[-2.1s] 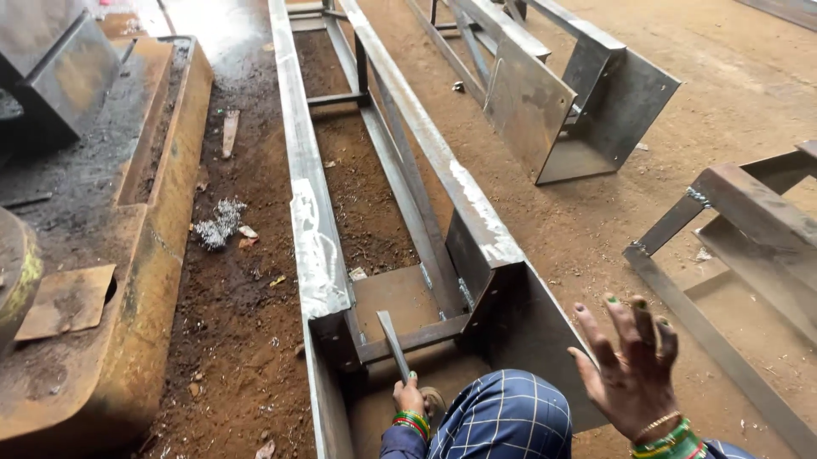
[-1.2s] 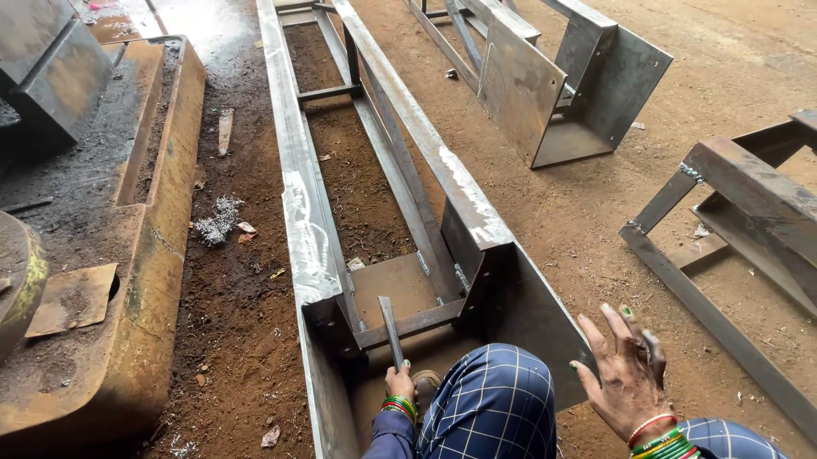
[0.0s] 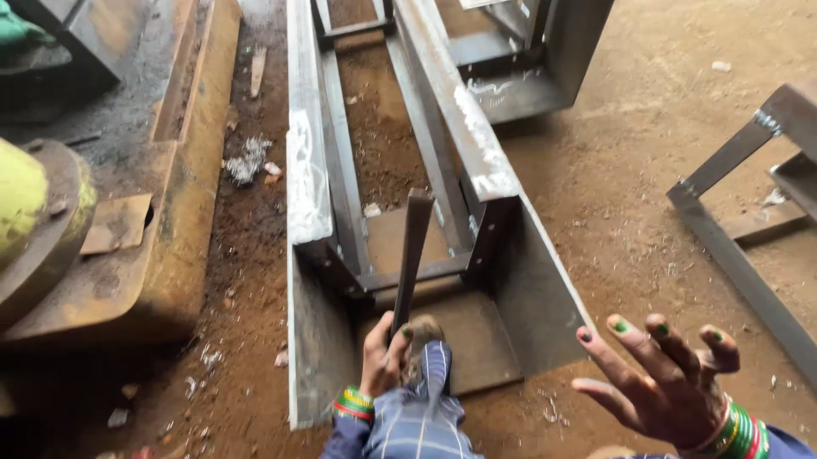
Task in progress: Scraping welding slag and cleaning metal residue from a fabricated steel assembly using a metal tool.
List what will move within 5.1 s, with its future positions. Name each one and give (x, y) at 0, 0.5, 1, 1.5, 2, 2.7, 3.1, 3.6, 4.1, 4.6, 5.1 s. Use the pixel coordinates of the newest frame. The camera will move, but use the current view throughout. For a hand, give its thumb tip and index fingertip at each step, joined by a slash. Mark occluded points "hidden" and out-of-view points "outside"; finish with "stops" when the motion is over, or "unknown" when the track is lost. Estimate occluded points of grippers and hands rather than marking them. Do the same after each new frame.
flat steel chisel: (410, 265) (304, 243) (148, 209) (399, 188) (384, 283) (386, 275) (381, 272) stops
left hand: (407, 325)/(405, 335) (346, 325)/(361, 316) (243, 316)/(286, 302) (401, 265)/(406, 285) (410, 277)/(386, 289) (408, 270)/(386, 285) (404, 266)/(382, 281) (401, 265)/(380, 280) stops
right hand: (575, 383)/(585, 340) (559, 335)/(576, 291) (535, 305)/(546, 262) (523, 301)/(531, 253) (521, 301)/(534, 250) (526, 301)/(540, 247) (525, 298)/(539, 245) (524, 294)/(539, 241) (524, 295)/(538, 243) (521, 298)/(530, 245) (523, 300)/(529, 247)

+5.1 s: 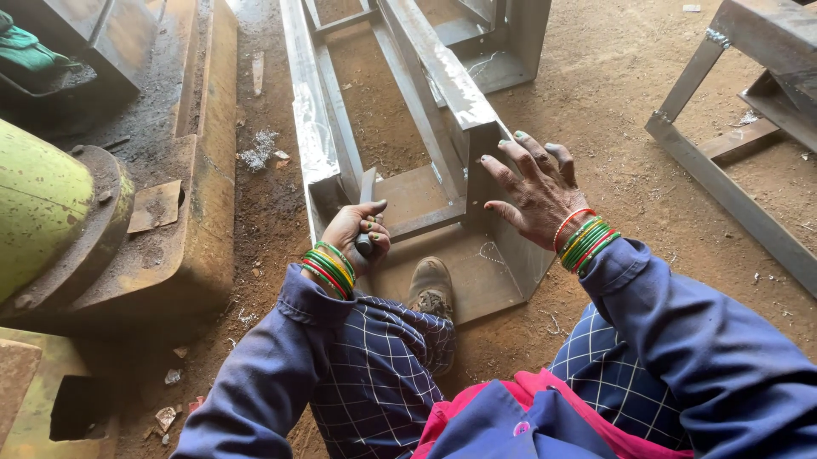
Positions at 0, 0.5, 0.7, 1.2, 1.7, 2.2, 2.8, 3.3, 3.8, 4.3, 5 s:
flat steel chisel: (365, 207) (365, 205) (366, 206) (366, 206) (367, 206) (370, 202) (376, 200) (377, 202) (376, 202) (377, 200) (386, 202)
left hand: (382, 200)/(366, 214) (383, 200)/(366, 213) (384, 200)/(366, 213) (385, 199)/(369, 212) (385, 201)/(371, 213) (388, 199)/(372, 211) (396, 197)/(379, 210) (396, 198)/(378, 210) (396, 197)/(379, 210) (397, 196)/(379, 208) (401, 202)/(390, 212)
right hand: (491, 209)/(486, 158) (490, 212)/(484, 163) (490, 214)/(484, 164) (488, 217)/(482, 170) (485, 217)/(478, 171) (483, 217)/(476, 171) (479, 218)/(471, 172) (480, 219)/(472, 173) (482, 221)/(475, 176) (482, 223)/(477, 179) (496, 235)/(491, 193)

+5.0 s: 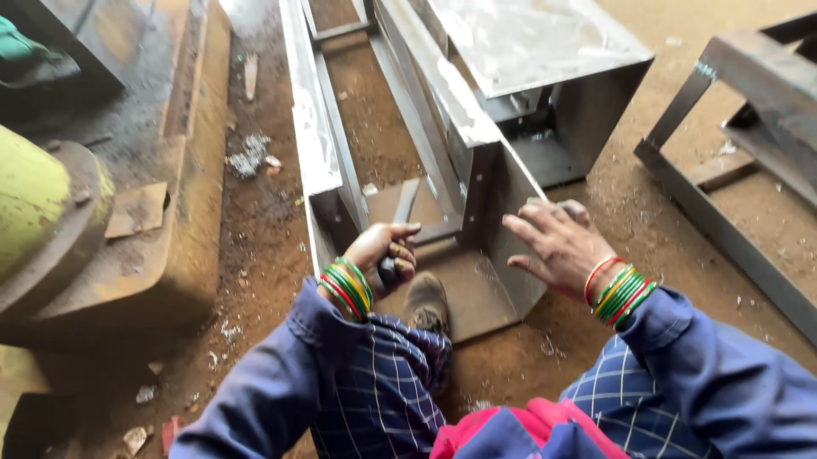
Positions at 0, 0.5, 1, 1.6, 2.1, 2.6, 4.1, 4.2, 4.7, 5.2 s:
flat steel chisel: (398, 223) (395, 223) (398, 223) (399, 223) (402, 223) (414, 224) (600, 204) (621, 212) (675, 218) (669, 345)
left hand: (414, 224)/(402, 234) (415, 222)/(402, 233) (413, 225)/(400, 236) (414, 226)/(401, 237) (418, 227)/(402, 236) (427, 229)/(414, 239) (563, 270)/(552, 257) (589, 275)/(579, 257) (661, 277)/(649, 257) (655, 220)/(676, 188)
right hand: (512, 263)/(508, 219) (507, 271)/(504, 233) (506, 271)/(506, 235) (504, 271)/(504, 236) (504, 272)/(503, 231) (629, 186)/(715, 118) (813, 235)/(814, 240) (760, 231)/(764, 228) (640, 243)/(623, 250) (654, 334)/(655, 339)

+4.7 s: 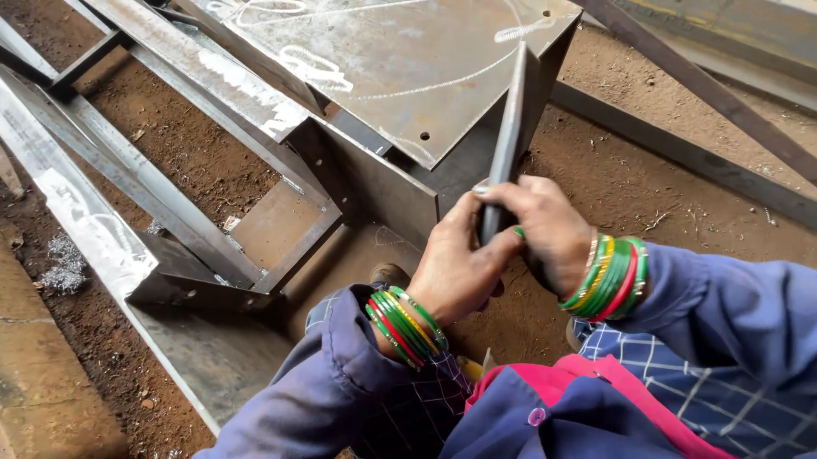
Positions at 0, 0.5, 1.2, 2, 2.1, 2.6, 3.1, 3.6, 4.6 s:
flat steel chisel: (506, 147) (574, 244) (481, 227) (475, 251) (474, 254) (472, 250) hidden hidden hidden
left hand: (521, 230)/(503, 204) (500, 133)/(501, 87) (496, 146)/(527, 113) (492, 147)/(523, 120) (492, 145)/(524, 121) (496, 143)/(525, 119) (491, 144)/(523, 121) (495, 150)/(520, 132) (517, 153)/(521, 144)
right hand: (490, 188)/(480, 200) (557, 243)/(561, 244) (483, 244)/(480, 248) (467, 241)/(468, 239) (476, 256)/(476, 248) (475, 253)/(473, 245) (483, 219)/(479, 219) (466, 188)/(459, 203) (484, 261)/(484, 269)

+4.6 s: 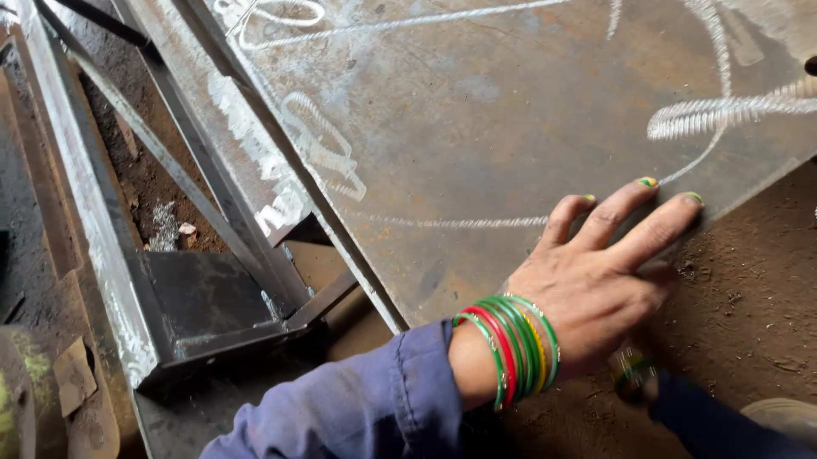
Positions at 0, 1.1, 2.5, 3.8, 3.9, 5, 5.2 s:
flat steel chisel: hidden (591, 304) (573, 320) hidden hidden hidden hidden
left hand: (633, 324)/(647, 295) (665, 235)/(737, 196) (659, 260)/(737, 207) (681, 228)/(659, 166) (680, 236)/(660, 173) (669, 268)/(646, 204) (682, 265)/(656, 201)
right hand: (576, 294)/(574, 300) (592, 321)/(601, 329) (568, 318)/(568, 333) (568, 277)/(567, 272) (574, 266)/(557, 259) (454, 171)/(430, 170) (430, 183)/(401, 182)

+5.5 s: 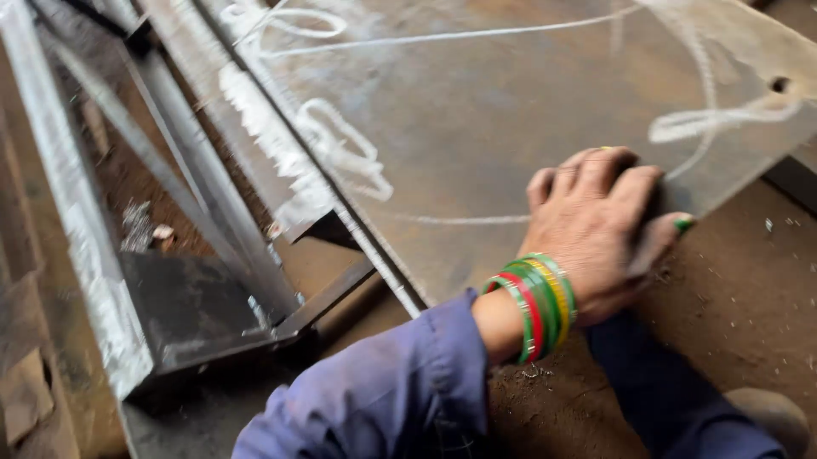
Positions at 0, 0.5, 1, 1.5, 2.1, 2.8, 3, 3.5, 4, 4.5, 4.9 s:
flat steel chisel: hidden hidden hidden hidden hidden (563, 278) (600, 242) hidden hidden hidden hidden
left hand: (686, 230)/(657, 176) (671, 226)/(673, 175) (681, 225)/(683, 172) (695, 221)/(694, 162) (693, 221)/(695, 159) (692, 223)/(699, 164) (687, 224)/(693, 167) (679, 227)/(685, 169) (675, 226)/(683, 171) (678, 226)/(688, 170) (674, 230)/(682, 176)
right hand: (452, 199)/(411, 196) (595, 206)/(553, 192) (584, 221)/(582, 226) (565, 201)/(570, 193) (570, 220)/(572, 217) (564, 295)/(536, 308) (596, 256)/(571, 264) (593, 251)/(566, 256) (591, 238)/(569, 253) (583, 248)/(567, 261) (587, 229)/(564, 240)

